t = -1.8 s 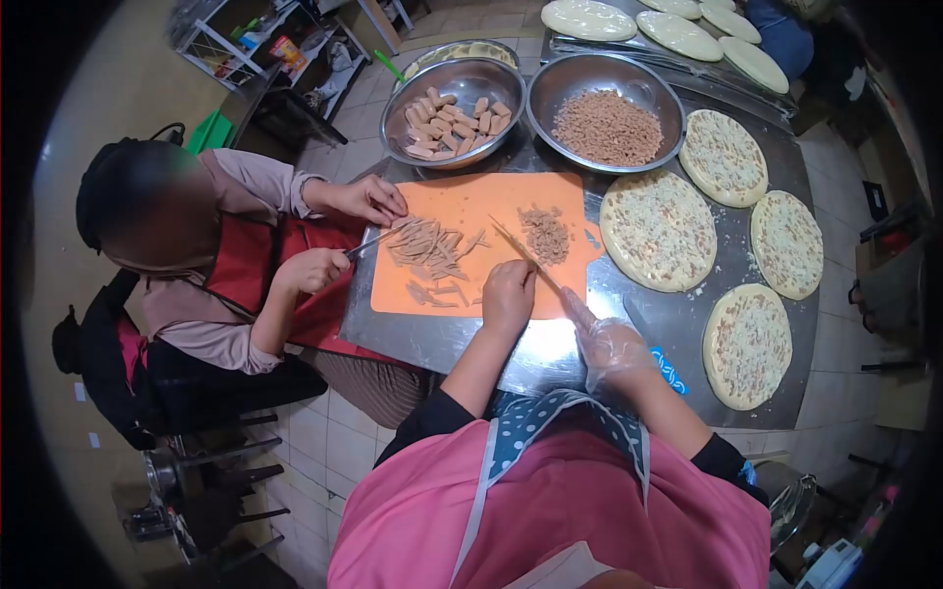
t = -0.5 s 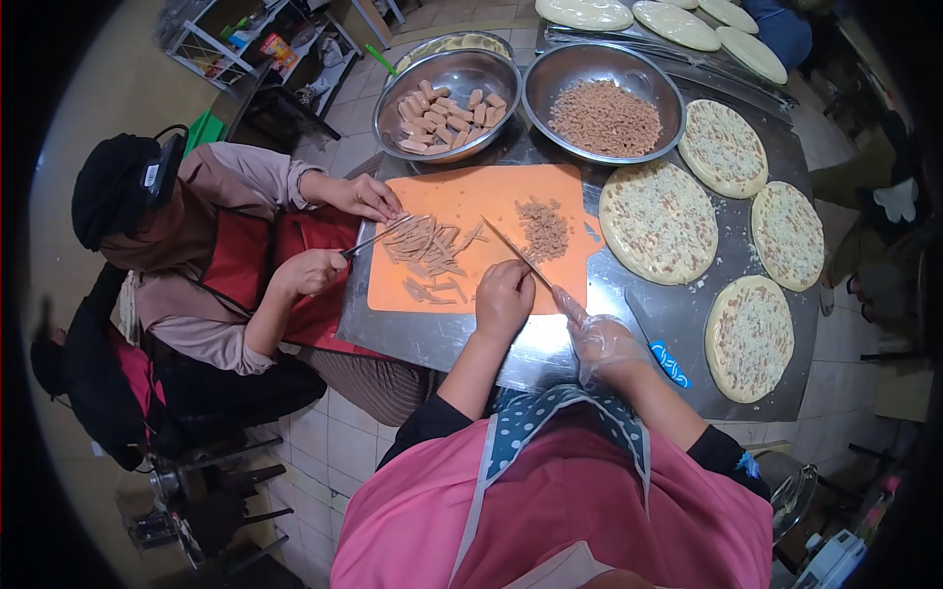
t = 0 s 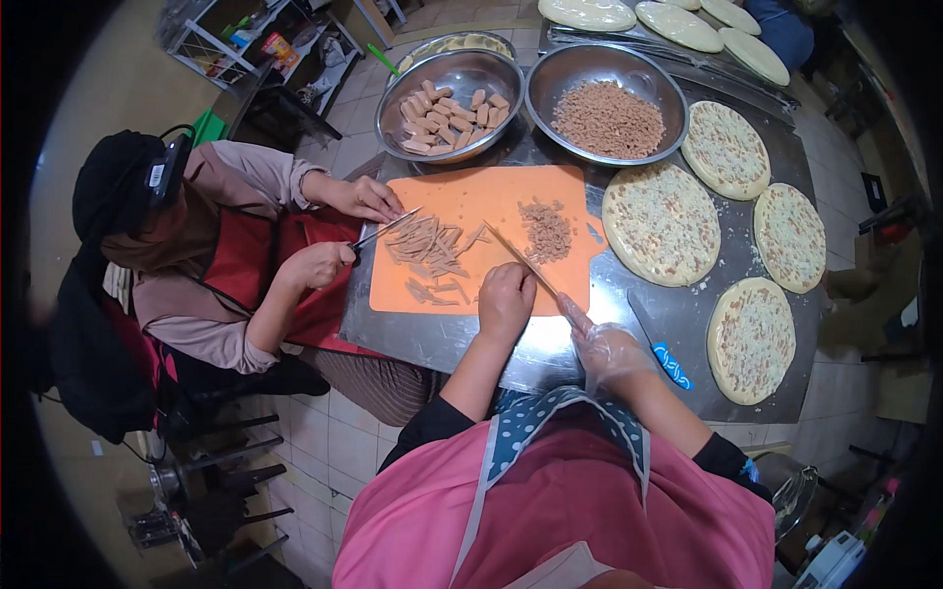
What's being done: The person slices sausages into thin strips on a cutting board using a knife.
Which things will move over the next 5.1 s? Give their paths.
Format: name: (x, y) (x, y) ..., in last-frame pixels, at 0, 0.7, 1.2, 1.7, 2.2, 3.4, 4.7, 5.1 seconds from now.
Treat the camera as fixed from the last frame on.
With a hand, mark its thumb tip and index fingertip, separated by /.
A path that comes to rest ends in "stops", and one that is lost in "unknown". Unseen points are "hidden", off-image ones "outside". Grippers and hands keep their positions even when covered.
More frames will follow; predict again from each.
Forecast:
small bunch of sausage strips: hidden hidden (462, 292) (489, 270) (515, 273) (527, 259) (511, 282) (515, 279)
left hand: (529, 274)/(526, 275) (525, 277)/(524, 273) (479, 296)/(468, 290) (491, 277)/(483, 275) (524, 286)/(513, 264) (531, 264)/(529, 252) (513, 295)/(505, 274) (516, 290)/(507, 280)

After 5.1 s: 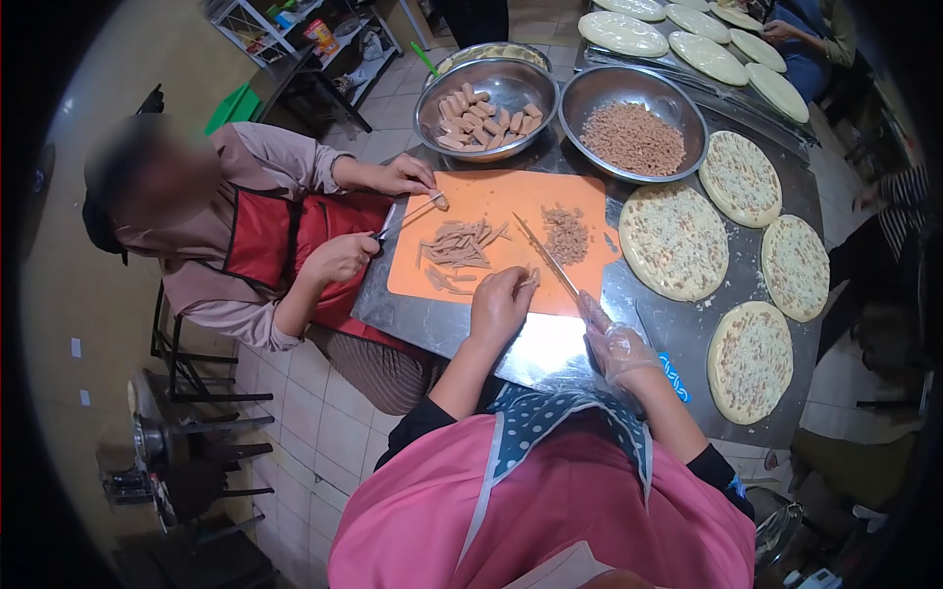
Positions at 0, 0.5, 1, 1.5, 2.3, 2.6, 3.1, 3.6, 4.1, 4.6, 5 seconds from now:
small bunch of sausage strips: (532, 277) (544, 266) (547, 268) (545, 267) (550, 261) (545, 265) (545, 267) stops
left hand: (532, 287)/(524, 277) (549, 274)/(539, 269) (554, 271)/(549, 264) (551, 273)/(548, 264) (547, 274)/(546, 268) (548, 272)/(547, 266) (545, 275)/(545, 270) (545, 275)/(543, 271) (542, 279)/(540, 273) stops

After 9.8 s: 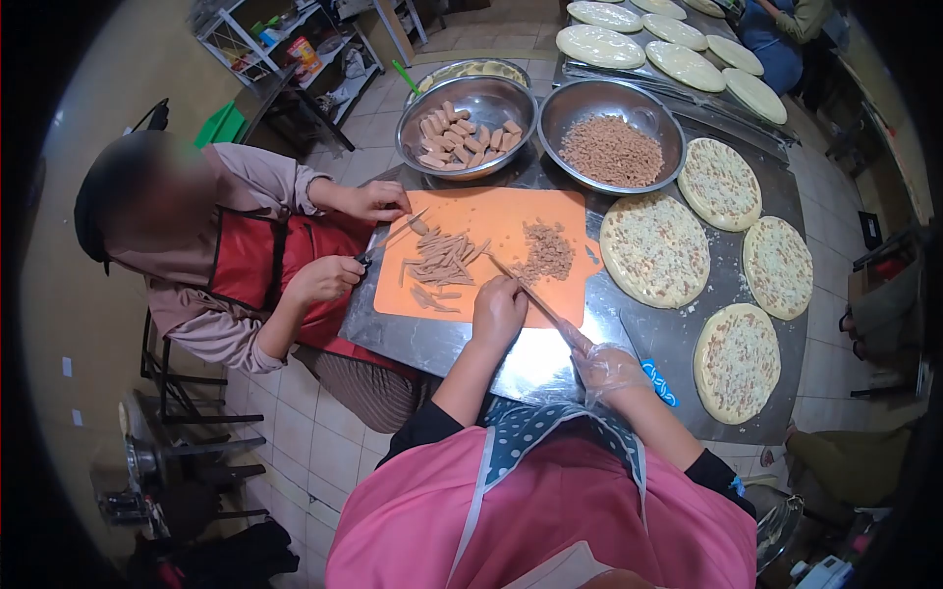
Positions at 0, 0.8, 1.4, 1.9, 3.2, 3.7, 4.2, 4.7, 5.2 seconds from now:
large black-handled kitchen knife: (545, 308) (542, 309) (537, 310) (559, 306) (559, 292) (549, 303) (544, 290) (567, 303) (557, 298)
left hand: (520, 293)/(517, 293) (517, 294)/(510, 295) (513, 296)/(506, 296) (521, 240)/(520, 229) (518, 272)/(514, 269) (519, 273)/(513, 274) (519, 272)/(514, 275) (514, 270)/(512, 270) (499, 249)/(505, 240)
right hand: (576, 358)/(567, 324) (569, 358)/(561, 324) (570, 356)/(556, 321) (584, 357)/(577, 323) (586, 344)/(580, 309) (578, 355)/(574, 323) (572, 339)/(564, 308) (595, 349)/(588, 319) (581, 340)/(578, 308)

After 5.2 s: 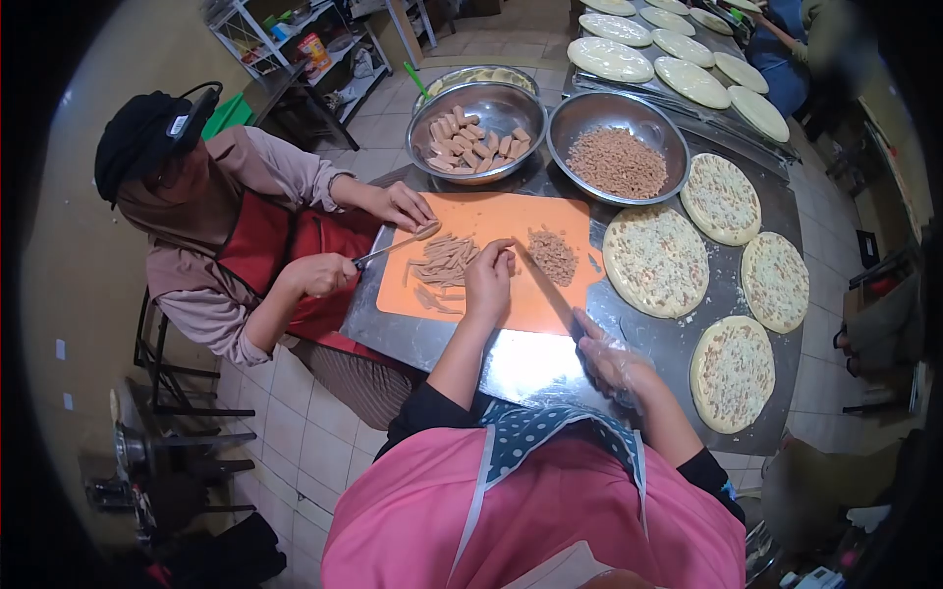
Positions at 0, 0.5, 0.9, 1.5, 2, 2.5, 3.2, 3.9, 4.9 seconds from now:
large black-handled kitchen knife: (560, 303) (574, 287) (594, 299) (601, 273) (561, 318) (561, 300) (565, 283) (574, 274) (606, 347)
left hand: (505, 253)/(511, 244) (557, 296)/(549, 251) (572, 298)/(565, 251) (523, 283)/(520, 271) (469, 272)/(447, 251) (472, 263)/(462, 248) (469, 265)/(465, 252) (465, 267)/(464, 256) (461, 262)/(460, 250)
right hand: (582, 345)/(580, 314) (607, 345)/(594, 307) (628, 360)/(622, 306) (631, 356)/(636, 317) (596, 366)/(591, 334) (568, 346)/(560, 317) (559, 325)/(539, 302) (570, 297)/(549, 278) (637, 532)/(602, 515)

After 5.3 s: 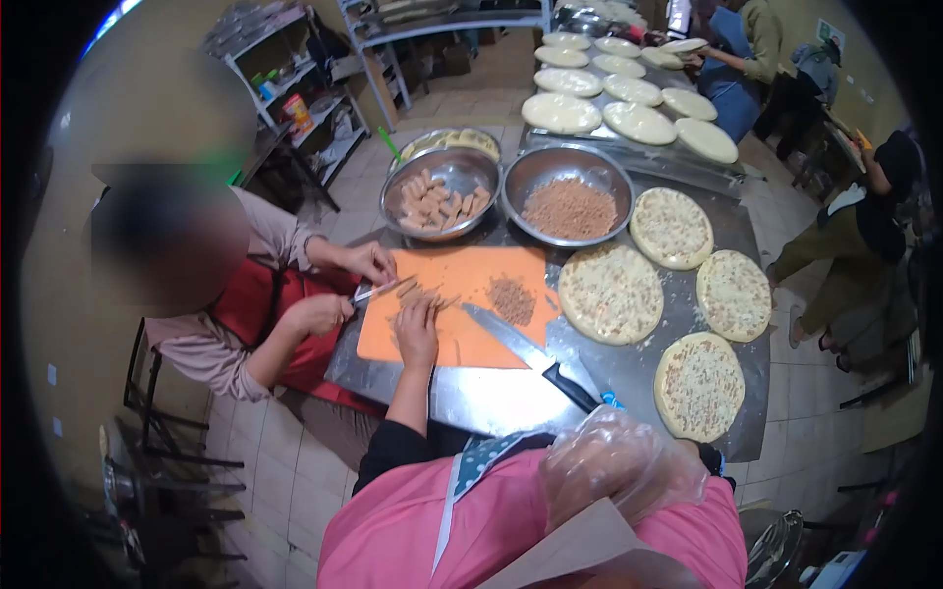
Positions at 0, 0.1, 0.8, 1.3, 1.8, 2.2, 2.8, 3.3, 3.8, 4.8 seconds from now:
left hand: (432, 309)/(429, 298) (431, 308)/(428, 301) (453, 318)/(451, 305) (464, 336)/(451, 314) (479, 352)/(462, 316) (462, 329)/(457, 309) (439, 310)/(440, 296) (452, 321)/(455, 308) (476, 344)/(477, 323) (475, 337)/(467, 312)
right hand: (566, 513)/(528, 492) (571, 518)/(529, 498) (562, 398)/(553, 369) (568, 397)/(552, 365) (564, 392)/(545, 368) (562, 391)/(545, 372) (564, 400)/(546, 365) (563, 398)/(549, 363) (561, 397)/(549, 363) (550, 398)/(547, 360)

